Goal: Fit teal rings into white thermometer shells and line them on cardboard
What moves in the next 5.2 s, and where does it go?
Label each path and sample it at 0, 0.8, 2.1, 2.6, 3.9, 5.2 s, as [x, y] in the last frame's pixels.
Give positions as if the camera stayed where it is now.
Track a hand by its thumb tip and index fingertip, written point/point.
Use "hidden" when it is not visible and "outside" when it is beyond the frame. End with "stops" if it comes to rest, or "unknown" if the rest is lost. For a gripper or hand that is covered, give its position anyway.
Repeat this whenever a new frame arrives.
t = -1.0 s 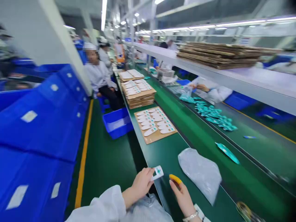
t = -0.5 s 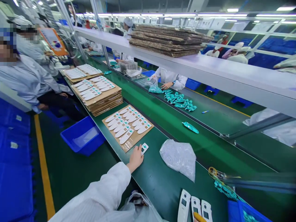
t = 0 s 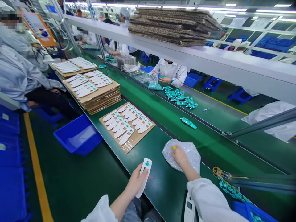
yellow hand tool: [173, 148] [193, 177] outside outside outside [208, 200]
white thermometer shell with teal ring: [143, 178] [156, 189] outside outside outside [137, 146]
left hand: [147, 167]/[147, 164] [165, 178]/[165, 176] outside/[193, 207] outside/[193, 207] outside [139, 153]/[138, 145]
right hand: [173, 151]/[171, 149] [186, 178]/[182, 173] outside/[206, 217] outside outside [202, 201]/[197, 193]

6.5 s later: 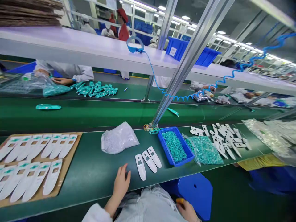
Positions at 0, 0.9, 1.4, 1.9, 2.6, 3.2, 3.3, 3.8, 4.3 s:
yellow hand tool: [180, 201] hidden hidden [157, 158] [158, 150] [157, 161] [163, 159] [221, 144] hidden
white thermometer shell: [141, 167] [139, 165] [129, 162] [127, 167] stops
white thermometer shell: [149, 162] [144, 160] [135, 159] [134, 167] stops
white thermometer shell: [154, 157] [154, 158] [143, 160] [140, 164] stops
white thermometer shell: hidden hidden hidden [153, 151] [149, 169] [154, 162] [154, 165] [170, 163] [192, 159]
white thermometer shell: hidden hidden hidden [157, 163] [154, 154] [159, 170] [165, 165] [174, 157] [174, 157]
left hand: [127, 171]/[127, 165] [151, 160]/[144, 154] [144, 162]/[137, 153] [151, 164]/[148, 155] [150, 159]/[151, 154] [152, 170]/[153, 160] [157, 174]/[159, 165] [169, 161]/[163, 157] [206, 151]/[199, 147]

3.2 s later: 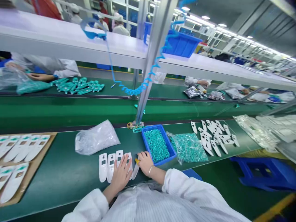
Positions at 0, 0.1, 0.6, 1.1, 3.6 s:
yellow hand tool: [137, 161] [143, 158] [209, 140] hidden [198, 127]
white thermometer shell: [128, 163] [130, 165] [147, 163] [166, 159] hidden
white thermometer shell: [135, 171] [142, 166] [152, 156] [152, 156] hidden
left hand: [130, 170]/[133, 160] [136, 174]/[139, 165] [149, 161]/[143, 157] [188, 149]/[181, 145] unknown
right hand: [137, 164]/[136, 162] [145, 159]/[143, 155] [205, 141]/[209, 141] unknown

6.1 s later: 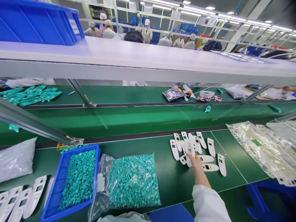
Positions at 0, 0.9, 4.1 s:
yellow hand tool: [196, 157] outside outside
stack of white shells: [190, 153] outside hidden
right hand: [193, 158]/[194, 160] outside outside

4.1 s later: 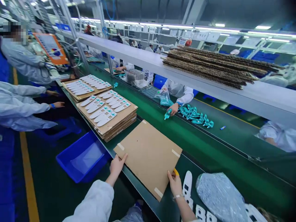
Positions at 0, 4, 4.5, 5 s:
yellow hand tool: [176, 172] outside outside outside
bare taped cardboard sheet: [148, 157] [136, 146] stops
right hand: [167, 170]/[169, 171] outside outside outside

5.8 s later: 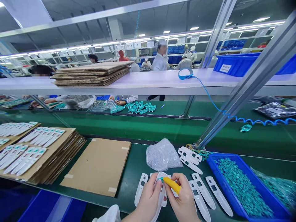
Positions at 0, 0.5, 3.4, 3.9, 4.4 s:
yellow hand tool: [172, 184] [169, 177] [172, 192] [181, 196] [191, 199]
white thermometer shell: [160, 194] [155, 189] hidden hidden [175, 208]
small teal ring: [162, 179] [157, 177] hidden hidden [178, 195]
right hand: [167, 183]/[169, 180] [162, 179]/[161, 173] [164, 190]/[164, 186] unknown

